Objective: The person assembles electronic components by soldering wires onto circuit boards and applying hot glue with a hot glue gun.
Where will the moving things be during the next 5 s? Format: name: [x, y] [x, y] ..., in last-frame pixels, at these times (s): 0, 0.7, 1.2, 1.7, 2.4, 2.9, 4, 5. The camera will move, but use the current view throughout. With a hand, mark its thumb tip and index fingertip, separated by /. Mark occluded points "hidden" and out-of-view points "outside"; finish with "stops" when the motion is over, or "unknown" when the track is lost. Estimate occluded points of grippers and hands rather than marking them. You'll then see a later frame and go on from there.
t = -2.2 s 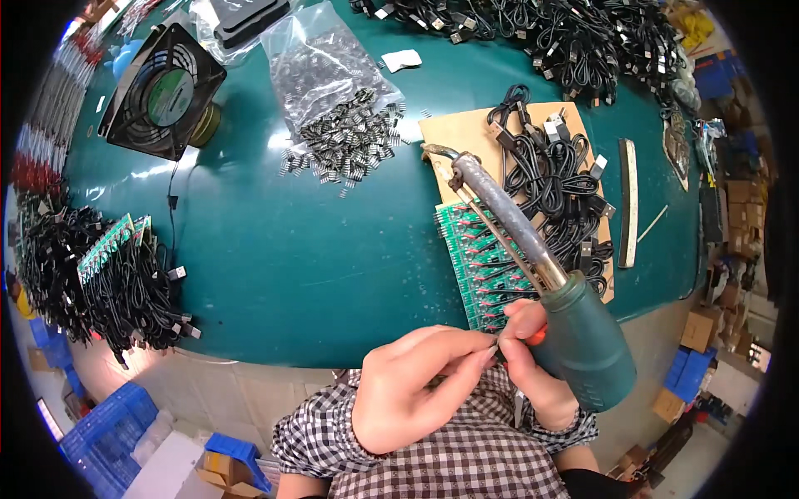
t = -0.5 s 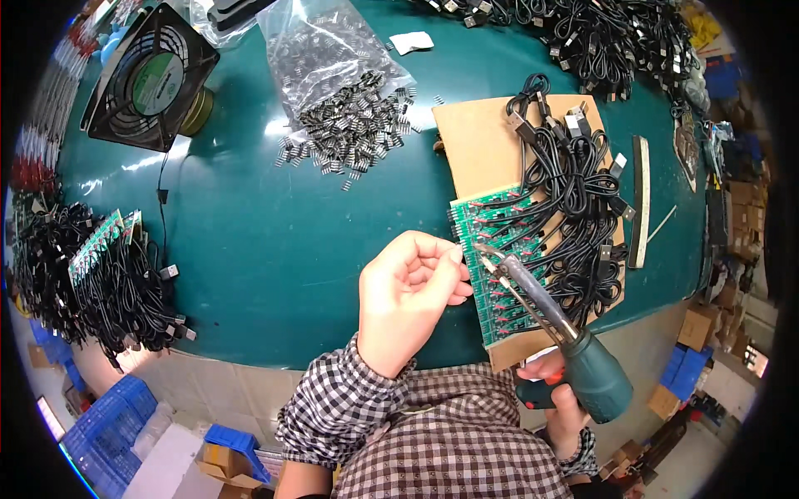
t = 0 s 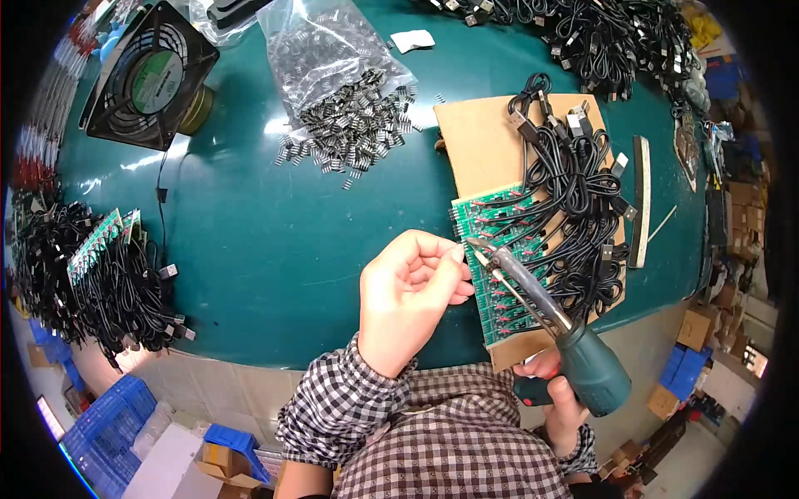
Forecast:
green soldering gun: [573, 342] [573, 346] [578, 343] [573, 341] [582, 346] [586, 344] [608, 328] [614, 303]
small black pin connector: hidden hidden hidden hidden hidden hidden [479, 302] [535, 368]
right hand: [552, 382]/[544, 365] [556, 384]/[541, 373] [564, 382]/[541, 369] [560, 382]/[541, 372] [568, 386]/[546, 373] [570, 388]/[554, 357] [587, 383]/[565, 335] [541, 370]/[566, 332]

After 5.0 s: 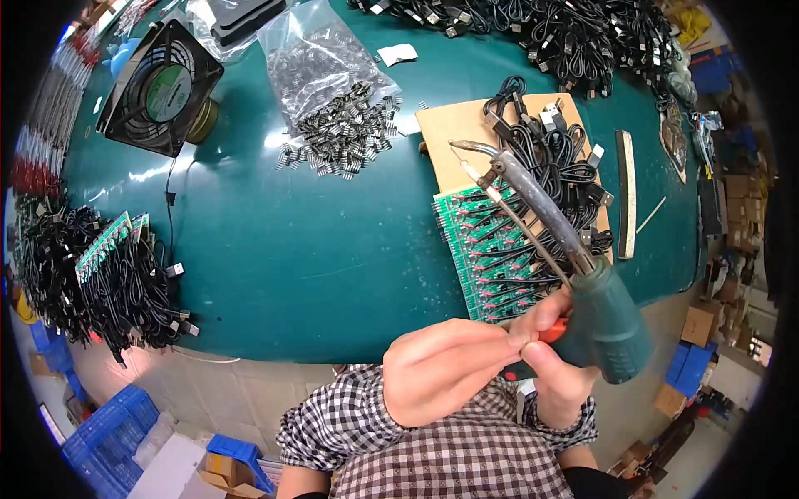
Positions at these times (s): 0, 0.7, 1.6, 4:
green soldering gun: [593, 282] [587, 296] [587, 335] [562, 343]
small black pin connector: [519, 348] [503, 348] [449, 251] [449, 248]
left hand: [499, 364]/[515, 344] [486, 363]/[488, 346] [446, 256]/[445, 259] [447, 255]/[446, 257]
right hand: [525, 350]/[548, 313] [508, 349]/[531, 324] [567, 381]/[551, 356] [550, 377]/[531, 369]

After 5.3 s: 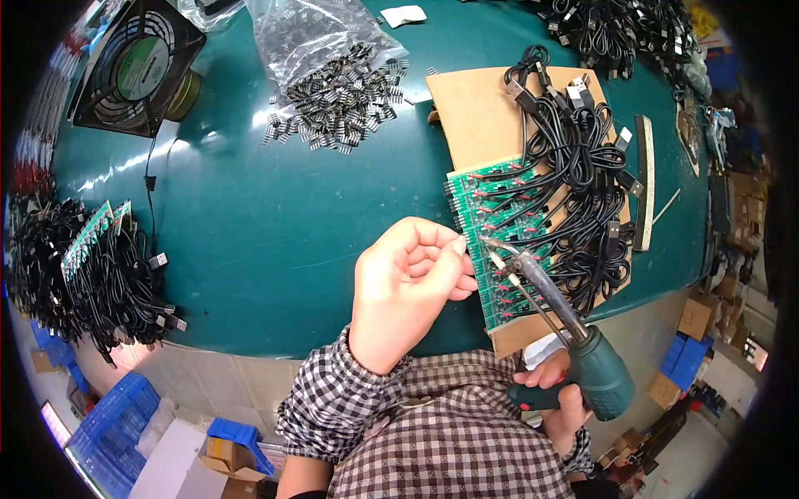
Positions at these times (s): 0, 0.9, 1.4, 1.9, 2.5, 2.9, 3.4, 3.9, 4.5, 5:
green soldering gun: [586, 344] [605, 328] [610, 324] [611, 329] [612, 333] [612, 334] [609, 336] [608, 337] [594, 348] [583, 350]
small black pin connector: hidden [342, 153] [364, 192] [434, 249] [460, 258] [466, 252] stops
right hand: [572, 386]/[548, 372] [595, 376]/[576, 337] [600, 374]/[567, 357] [599, 383]/[566, 362] [601, 382]/[571, 357] [599, 386]/[567, 367] [596, 387]/[564, 367] [597, 388]/[563, 367] [580, 393]/[563, 347] [571, 394]/[548, 365]

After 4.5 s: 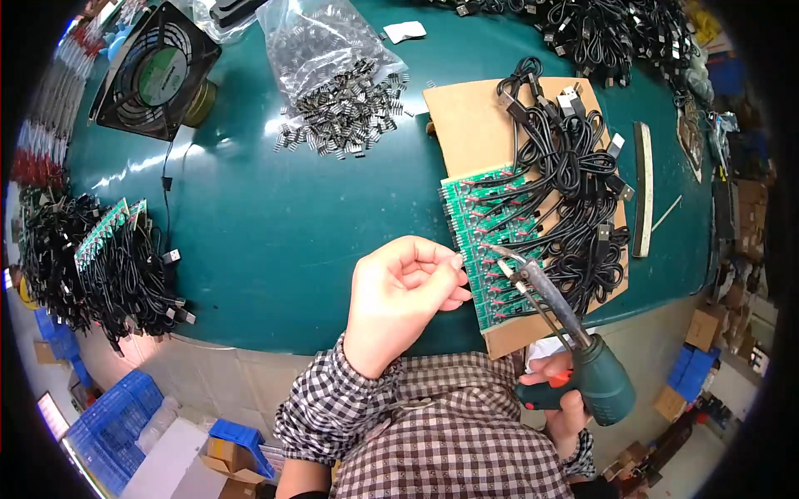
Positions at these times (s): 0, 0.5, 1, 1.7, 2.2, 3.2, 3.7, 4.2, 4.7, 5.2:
green soldering gun: [589, 352] [578, 353] [572, 349] [570, 351] [577, 352] [570, 353] [569, 355] [579, 354] [604, 341] [605, 339]
right hand: [574, 396]/[559, 351] [565, 396]/[544, 369] [556, 391]/[537, 377] [554, 393]/[537, 382] [564, 389]/[544, 373] [555, 392]/[538, 381] [552, 396]/[539, 383] [567, 396]/[544, 381] [591, 389]/[563, 368] [592, 385]/[568, 356]

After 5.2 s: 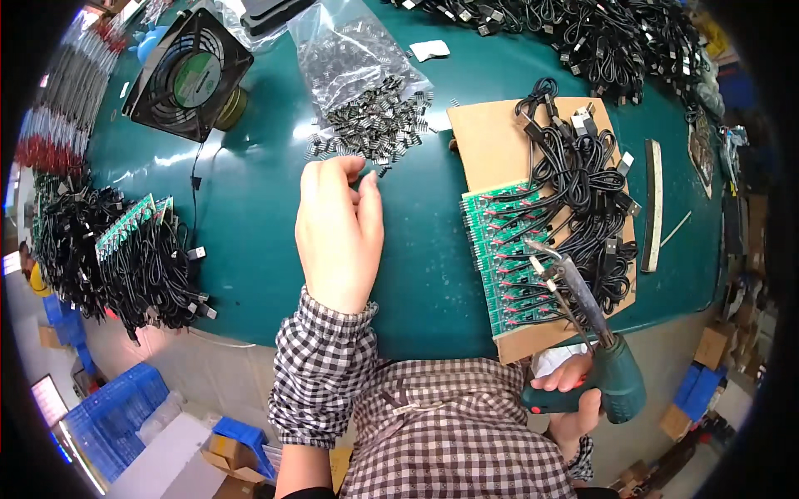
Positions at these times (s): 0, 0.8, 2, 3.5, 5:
green soldering gun: [609, 349] [610, 352] [604, 360] [575, 367] [577, 372]
small black pin connector: [370, 171] [441, 253] [477, 279] stops
left hand: [369, 178]/[360, 172] [430, 253]/[439, 247] [467, 285]/[468, 278] [475, 279]/[475, 282] [473, 278]/[473, 282]
right hand: [595, 392]/[574, 365] [594, 399]/[568, 380] [589, 405]/[563, 386] [560, 406]/[544, 391] [564, 411]/[547, 382]

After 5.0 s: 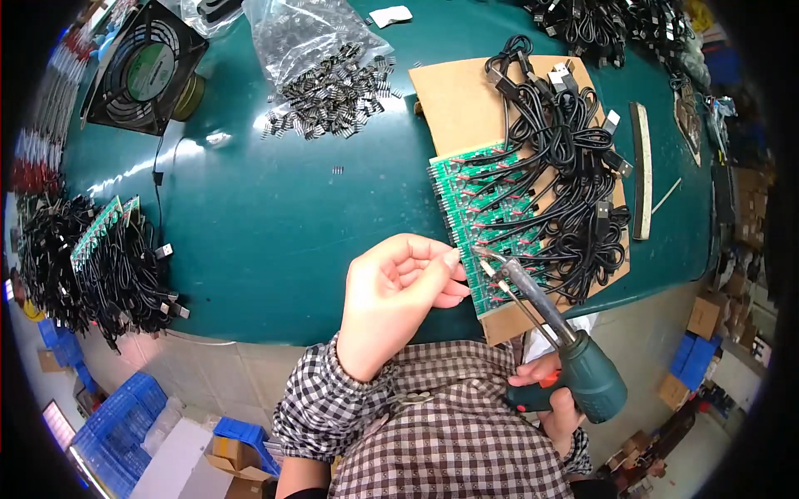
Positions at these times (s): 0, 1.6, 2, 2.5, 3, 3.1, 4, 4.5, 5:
green soldering gun: [574, 349] [571, 349] [580, 347] [585, 346] [600, 334] [600, 335] [598, 337] [596, 343] [596, 345]
small black pin connector: [337, 170] [337, 170] [337, 170] [337, 170] [339, 166] [345, 173] [414, 246] [432, 261] [450, 257]
left hand: [451, 253]/[452, 256] [454, 258]/[455, 260] [450, 259]/[454, 260] [450, 261]/[455, 261] [336, 172]/[324, 167] [336, 171]/[324, 168] [389, 246]/[403, 244] [415, 266]/[429, 262] [435, 287]/[444, 262]
right hand: [563, 393]/[542, 361] [560, 390]/[538, 378] [569, 390]/[544, 369] [574, 390]/[554, 348] [595, 384]/[564, 353] [592, 386]/[557, 359] [590, 389]/[551, 366] [586, 397]/[551, 367] [584, 395]/[550, 365]

